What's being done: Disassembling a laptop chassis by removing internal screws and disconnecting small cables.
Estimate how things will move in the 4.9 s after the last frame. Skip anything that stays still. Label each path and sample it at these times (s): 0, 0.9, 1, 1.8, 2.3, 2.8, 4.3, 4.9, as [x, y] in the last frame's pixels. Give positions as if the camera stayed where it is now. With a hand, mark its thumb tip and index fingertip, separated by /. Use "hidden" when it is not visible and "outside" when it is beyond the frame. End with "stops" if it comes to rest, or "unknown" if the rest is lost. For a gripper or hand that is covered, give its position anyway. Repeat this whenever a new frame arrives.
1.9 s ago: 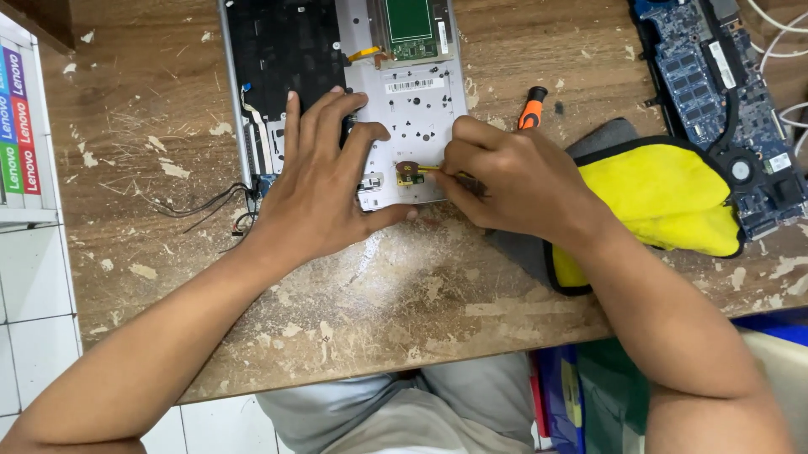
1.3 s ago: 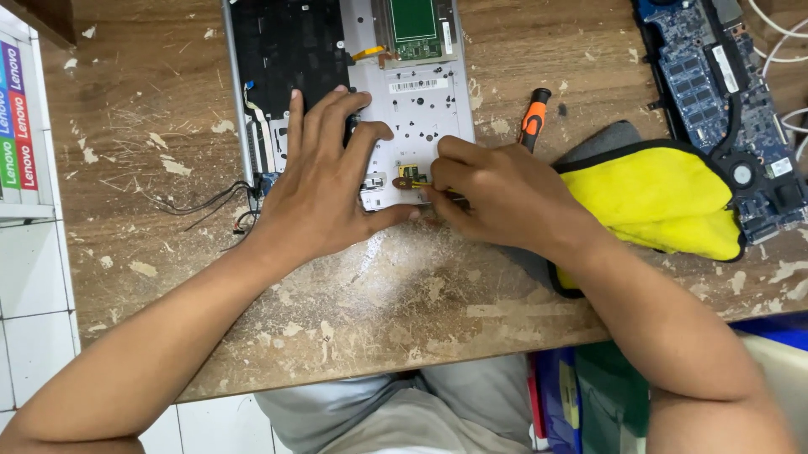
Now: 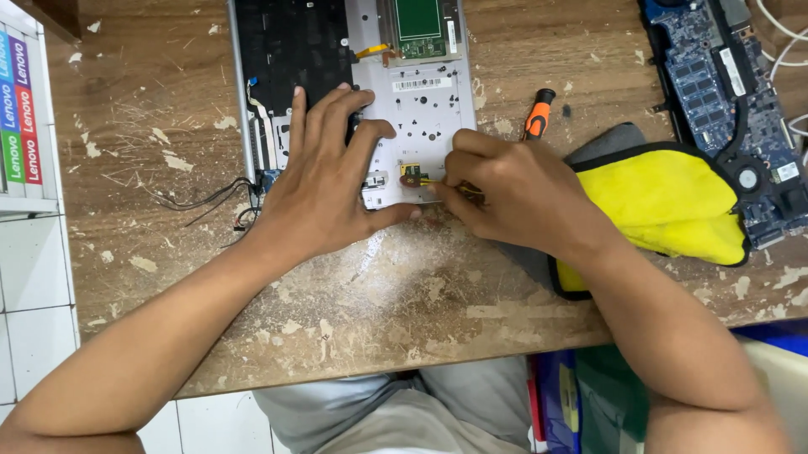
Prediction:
small yellow and black brush: [467, 189] [467, 194] [480, 189] [470, 182] [482, 173] [465, 180] stops
right hand: [440, 184]/[462, 188] [439, 195]/[456, 198] [452, 191]/[477, 192] [440, 186]/[462, 183] [450, 177]/[474, 173] [431, 181]/[452, 181] [440, 189]/[464, 186] [433, 185]/[455, 182]

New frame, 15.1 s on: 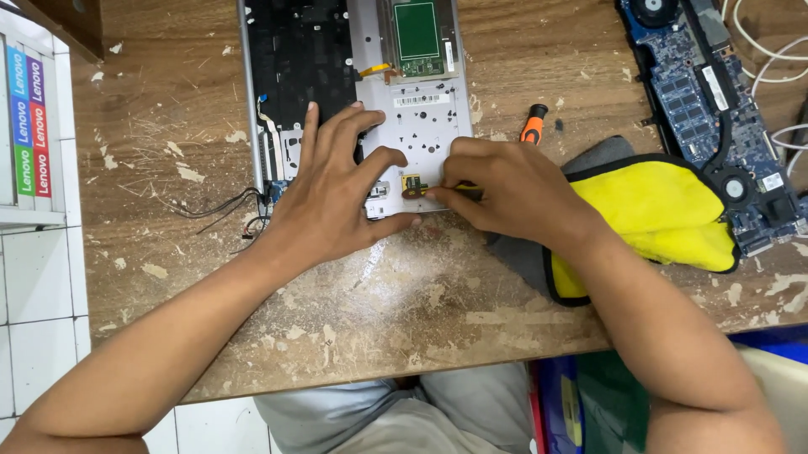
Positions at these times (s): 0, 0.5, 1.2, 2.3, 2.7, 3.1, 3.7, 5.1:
small yellow and black brush: [467, 188] [462, 192] [472, 194] [479, 187] [472, 188] [465, 189] [459, 182] [457, 164]
right hand: [433, 193]/[455, 195] [430, 192]/[449, 193] [441, 202]/[461, 203] [447, 192]/[465, 193] [440, 193]/[464, 193] [431, 192]/[454, 193] [424, 178]/[448, 179] [450, 173]/[442, 163]

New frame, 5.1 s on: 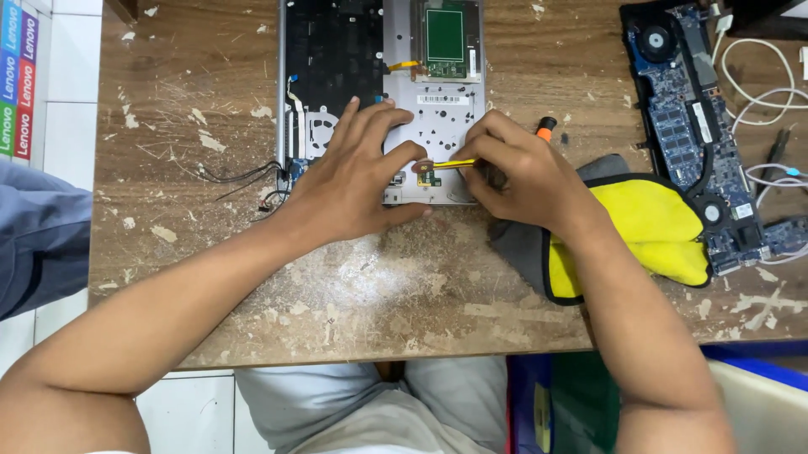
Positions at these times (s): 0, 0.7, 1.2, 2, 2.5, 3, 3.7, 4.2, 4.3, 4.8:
small yellow and black brush: [473, 161] [491, 166] [494, 162] [491, 164] [495, 167] [500, 163] [496, 167] [497, 164] [489, 166] [489, 171]
right hand: [465, 170]/[459, 159] [466, 158]/[481, 167] [460, 159]/[487, 160] [454, 170]/[491, 167] [461, 176]/[499, 170] [463, 170]/[505, 166] [463, 176]/[500, 171] [462, 171]/[502, 166] [454, 172]/[494, 169] [454, 178]/[493, 172]

